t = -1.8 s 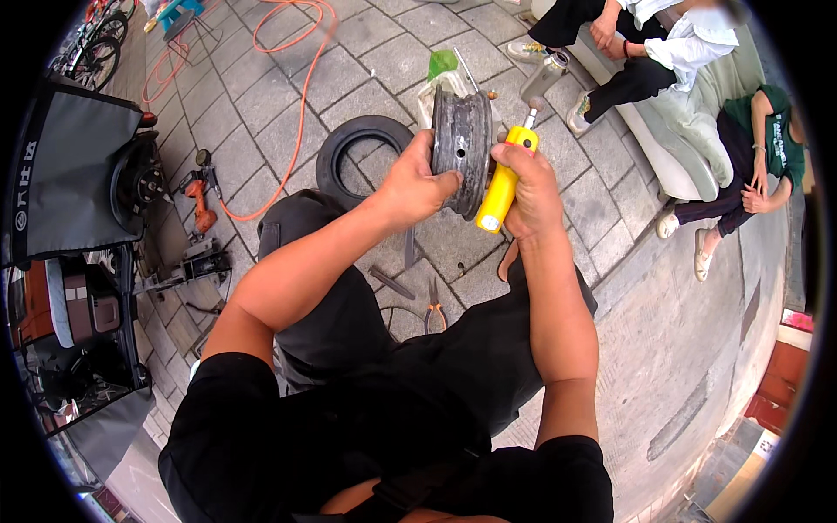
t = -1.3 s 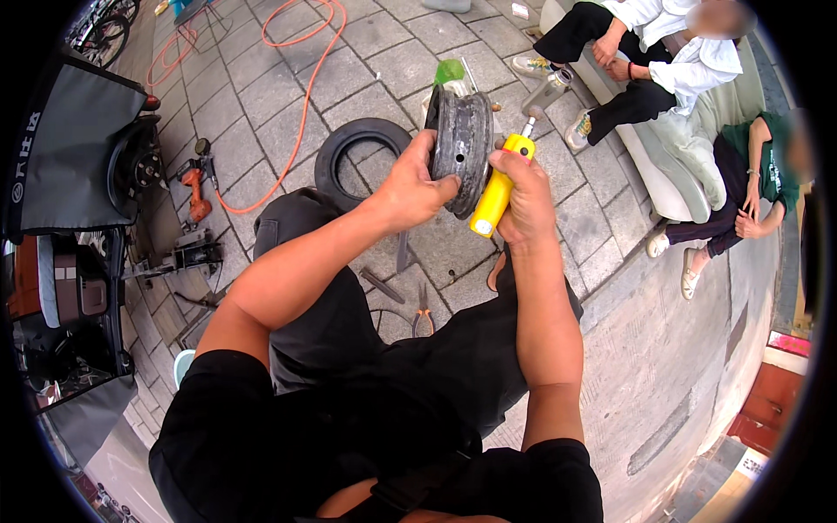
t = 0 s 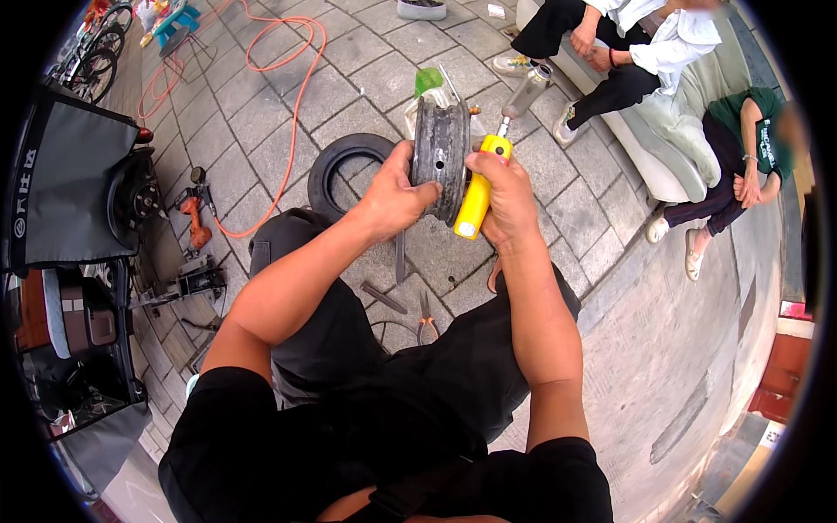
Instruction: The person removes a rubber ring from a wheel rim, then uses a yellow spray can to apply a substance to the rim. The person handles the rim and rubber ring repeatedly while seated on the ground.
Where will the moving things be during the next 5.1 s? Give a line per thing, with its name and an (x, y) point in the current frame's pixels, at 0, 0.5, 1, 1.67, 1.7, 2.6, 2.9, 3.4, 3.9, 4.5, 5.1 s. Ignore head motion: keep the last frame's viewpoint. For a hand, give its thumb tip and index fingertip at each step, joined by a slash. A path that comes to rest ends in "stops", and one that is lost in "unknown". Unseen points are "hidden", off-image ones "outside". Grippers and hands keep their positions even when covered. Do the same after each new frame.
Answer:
dark metal wheel rim: (441, 161) (440, 164) (442, 169) (445, 163) (444, 163) (410, 249) (404, 257) (401, 281) (439, 263) (439, 266) (456, 251)
yellow handheld rotary tool: (481, 187) (482, 188) (481, 187) (481, 187) (481, 187) (460, 231) (455, 219) (417, 228) (403, 219) (424, 215) (454, 169)
left hand: (441, 188)/(437, 151) (441, 188)/(439, 151) (443, 188)/(439, 155) (448, 188)/(440, 154) (448, 188)/(439, 154) (413, 234)/(405, 230) (403, 258)/(400, 250) (405, 274)/(408, 260) (405, 289)/(415, 278) (416, 278)/(417, 265) (418, 271)/(418, 258)
right hand: (470, 156)/(476, 145) (471, 155)/(477, 146) (474, 152)/(474, 148) (477, 155)/(474, 147) (476, 154)/(474, 146) (441, 211)/(450, 210) (441, 208)/(449, 209) (402, 238)/(410, 227) (401, 251)/(407, 227) (431, 246)/(442, 201) (456, 183)/(460, 162)

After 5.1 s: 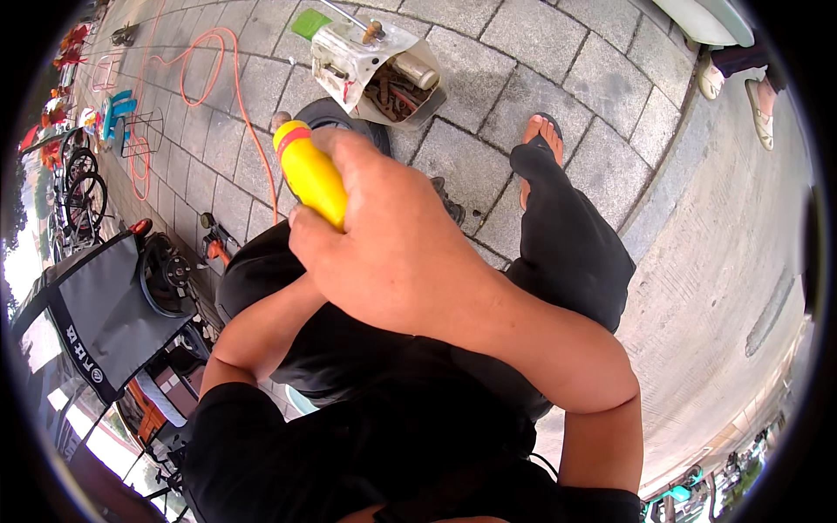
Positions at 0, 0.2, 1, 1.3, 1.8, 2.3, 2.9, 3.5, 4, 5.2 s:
dark metal wheel rim: (446, 204) (417, 239) (395, 266) (394, 260) (401, 280) (379, 296) (346, 259) (366, 267) (369, 273) (395, 259)
yellow handheld rotary tool: (314, 175) (373, 98) (333, 4) stops
left hand: (404, 250)/(403, 231) (413, 260)/(414, 241) (413, 309)/(423, 283) (412, 305)/(421, 278) (426, 323)/(430, 292) (385, 339)/(385, 329) (350, 316)/(349, 306) (367, 323)/(366, 317) (377, 317)/(376, 310) (399, 288)/(403, 274)
right hand: (308, 211)/(323, 152) (353, 116)/(375, 84) outside (365, 38)/(383, 21) (357, 43)/(393, 45) (438, 92)/(439, 88) (415, 109)/(431, 109) (415, 83)/(416, 80) (428, 92)/(432, 88) (416, 140)/(419, 125)

